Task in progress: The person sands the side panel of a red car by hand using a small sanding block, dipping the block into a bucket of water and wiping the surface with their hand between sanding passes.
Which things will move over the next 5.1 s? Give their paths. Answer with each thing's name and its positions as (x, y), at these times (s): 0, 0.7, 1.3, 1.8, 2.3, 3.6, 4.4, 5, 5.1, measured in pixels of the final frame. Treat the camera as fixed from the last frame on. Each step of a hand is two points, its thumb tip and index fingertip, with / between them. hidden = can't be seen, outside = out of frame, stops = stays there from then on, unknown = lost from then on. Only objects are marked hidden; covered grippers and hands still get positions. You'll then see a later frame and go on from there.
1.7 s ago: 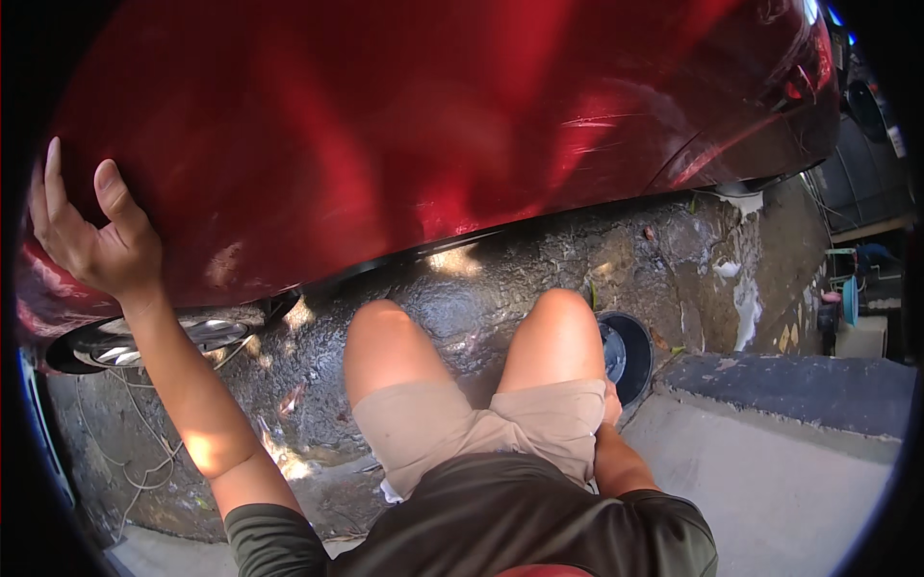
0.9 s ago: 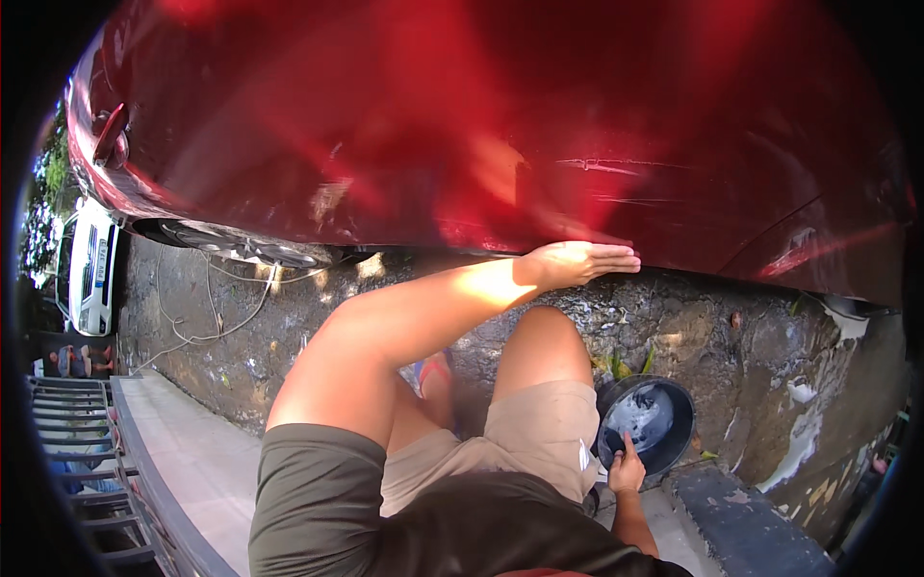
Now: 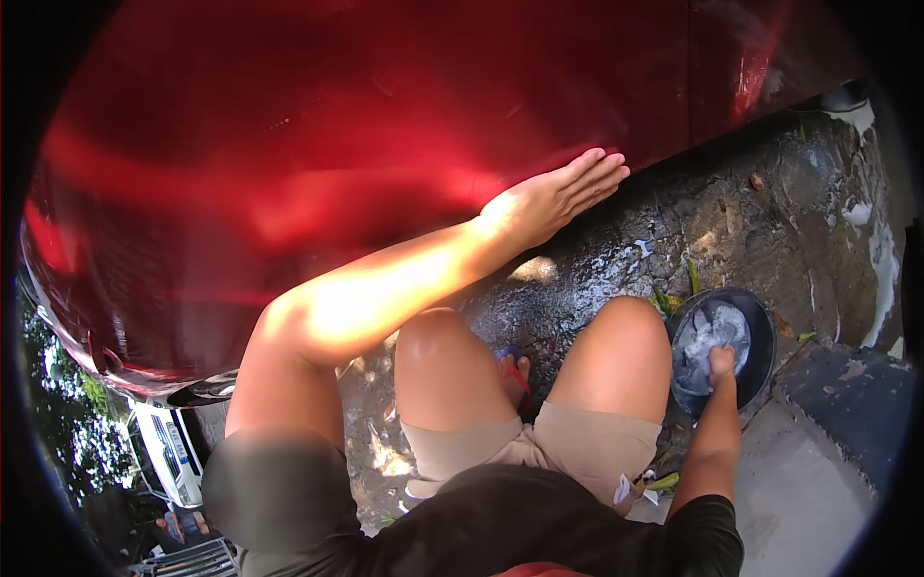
folded black sandpaper with yellow backing: (718, 343) (725, 329) (730, 186) (711, 168) (691, 150) (654, 112) (600, 80) (349, 198) (521, 67)
left hand: (570, 211)/(622, 187) (492, 249)/(533, 209) (312, 181)/(234, 135) (546, 127)/(586, 52) (450, 259)/(483, 220) (75, 322)/(76, 329) (76, 343)/(86, 331) (74, 353)/(80, 335) (76, 351)/(81, 332)
right hand: (716, 352)/(715, 345) (733, 333)/(735, 318) (751, 213)/(746, 173) (847, 132)/(829, 62) (689, 160)/(723, 134) (584, 125)/(651, 97) (501, 101)/(587, 39) (356, 234)/(357, 165) (438, 138)/(491, 58)

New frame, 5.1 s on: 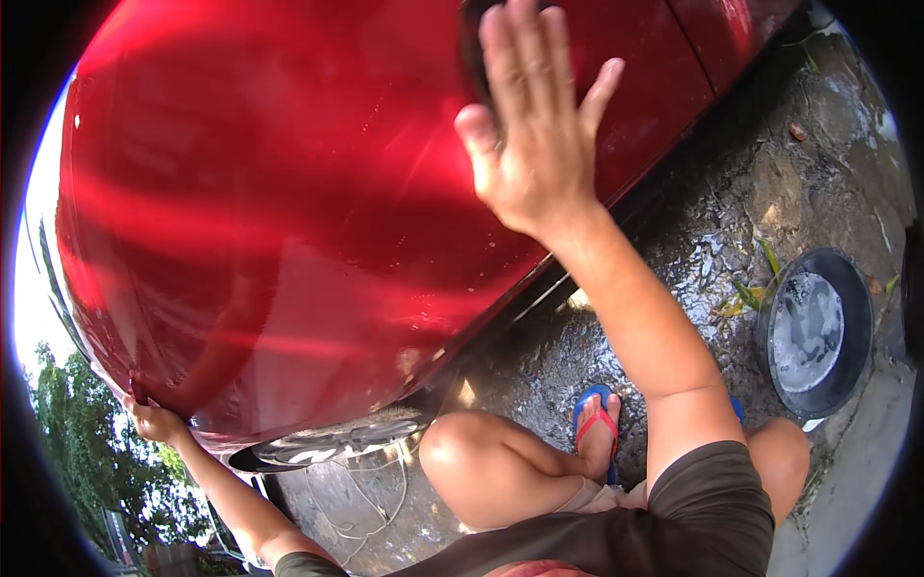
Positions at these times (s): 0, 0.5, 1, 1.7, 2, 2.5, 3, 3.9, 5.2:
folded black sandpaper with yellow backing: (491, 50) (473, 82) (661, 45) (395, 216) (407, 203) (415, 180) (332, 329) (418, 234) (349, 106)
left hand: (125, 401)/(134, 387) (129, 397)/(135, 386) (130, 397)/(137, 388) (127, 402)/(134, 389) (128, 405)/(134, 391) (130, 402)/(136, 391) (249, 400)/(242, 364) (337, 245)/(345, 232) (123, 384)/(134, 379)
right hand: (436, 148)/(458, 50) (461, 157)/(496, 62) (585, 77)/(640, 2) (417, 256)/(395, 179) (426, 258)/(412, 179) (435, 229)/(439, 143) (399, 364)/(352, 283) (458, 239)/(443, 221) (369, 134)/(375, 19)

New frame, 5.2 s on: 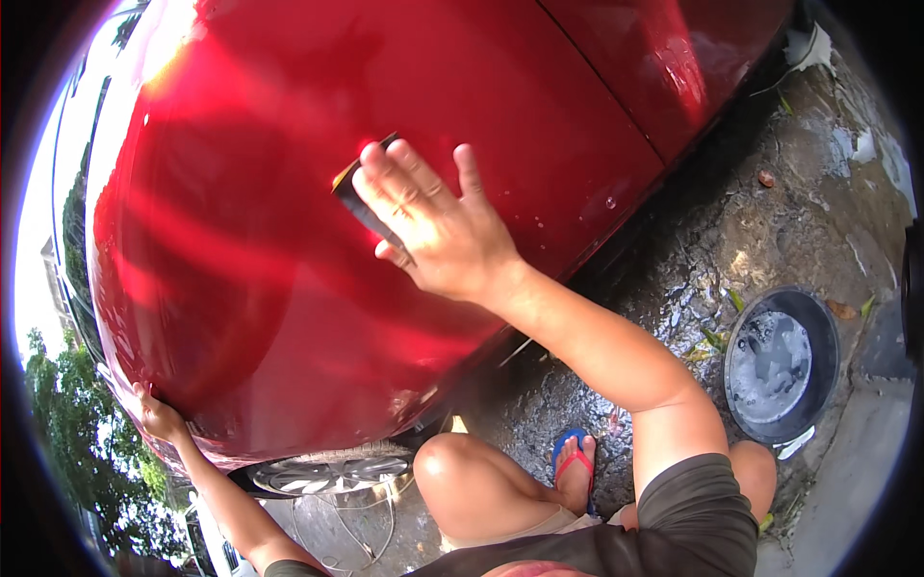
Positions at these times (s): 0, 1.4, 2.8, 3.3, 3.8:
folded black sandpaper with yellow backing: (370, 193) (401, 160) (417, 84) (406, 72) (344, 212)
right hand: (383, 214)/(390, 127) (417, 188)/(429, 99) (382, 149)/(420, 54) (374, 180)/(391, 80) (367, 230)/(354, 141)

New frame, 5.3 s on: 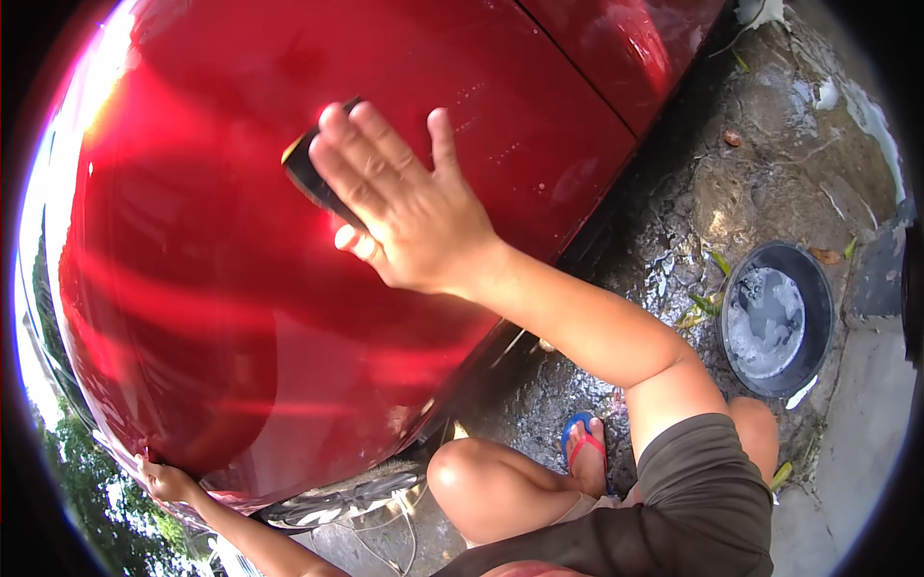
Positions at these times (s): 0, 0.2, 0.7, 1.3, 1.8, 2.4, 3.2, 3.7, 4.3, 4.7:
folded black sandpaper with yellow backing: (328, 166) (317, 227) (416, 54) (387, 49) (311, 203) (740, 222) (771, 288) (774, 300) (768, 316) (740, 316)
left hand: (140, 461)/(141, 453) (142, 460)/(144, 451) (142, 459)/(144, 451) (142, 458)/(142, 450) (143, 458)/(142, 448) (208, 339)/(136, 326) (441, 234)/(422, 144) (566, 329)/(543, 278) (744, 317)/(741, 285) (724, 308)/(720, 292)
right hand: (339, 243)/(324, 143) (333, 238)/(327, 135) (369, 166)/(379, 63) (346, 180)/(342, 81) (354, 236)/(308, 161) (763, 232)/(745, 189) (771, 296)/(772, 281) (779, 300)/(787, 289) (766, 336)/(789, 307) (749, 325)/(759, 323)

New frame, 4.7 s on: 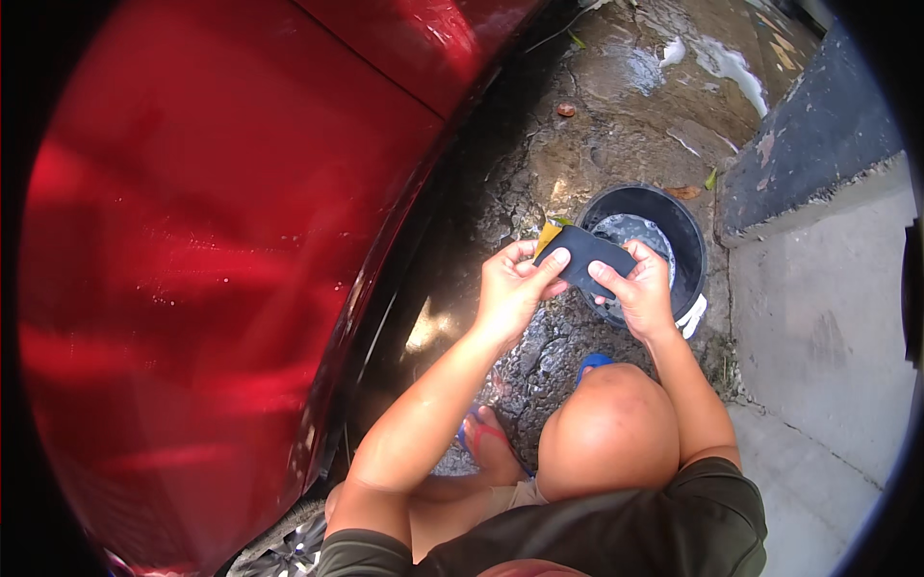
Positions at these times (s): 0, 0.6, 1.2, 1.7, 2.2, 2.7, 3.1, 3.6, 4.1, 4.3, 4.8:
folded black sandpaper with yellow backing: (583, 260) (586, 261) (585, 256) (618, 238) outside (609, 195) (630, 253) hidden outside outside (634, 254)
left hand: (560, 257)/(555, 244) (564, 259)/(567, 251) (553, 251)/(546, 242) (444, 326)/(435, 309) (311, 266)/(300, 217) (270, 303)/(237, 226) (339, 309)/(351, 258) unknown
right hand: (596, 265)/(607, 261) (603, 267)/(587, 229) (598, 257)/(586, 223) (640, 239)/(639, 231) outside (607, 201)/(602, 175) (639, 242)/(636, 231) unknown

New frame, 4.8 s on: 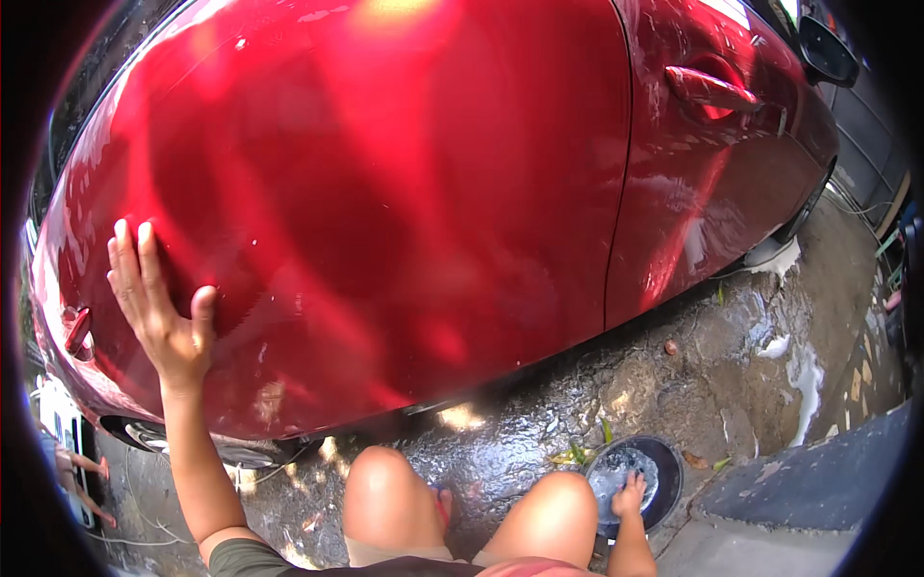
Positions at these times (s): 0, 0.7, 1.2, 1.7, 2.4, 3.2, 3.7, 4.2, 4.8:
folded black sandpaper with yellow backing: (632, 473) (642, 121) (361, 126) (361, 128) (502, 51) (432, 56) (615, 148) (438, 59) (430, 51)
left hand: (209, 284)/(143, 226) (84, 288)/(79, 311) (77, 291)/(84, 306) (75, 294)/(83, 306) stops
right hand: (626, 485)/(636, 469) (610, 150)/(657, 89) (390, 119)/(460, 30) (357, 144)/(410, 46) (398, 128)/(461, 35) (406, 121)/(457, 44) (590, 175)/(656, 125) (382, 139)/(408, 40) (388, 117)/(428, 20)

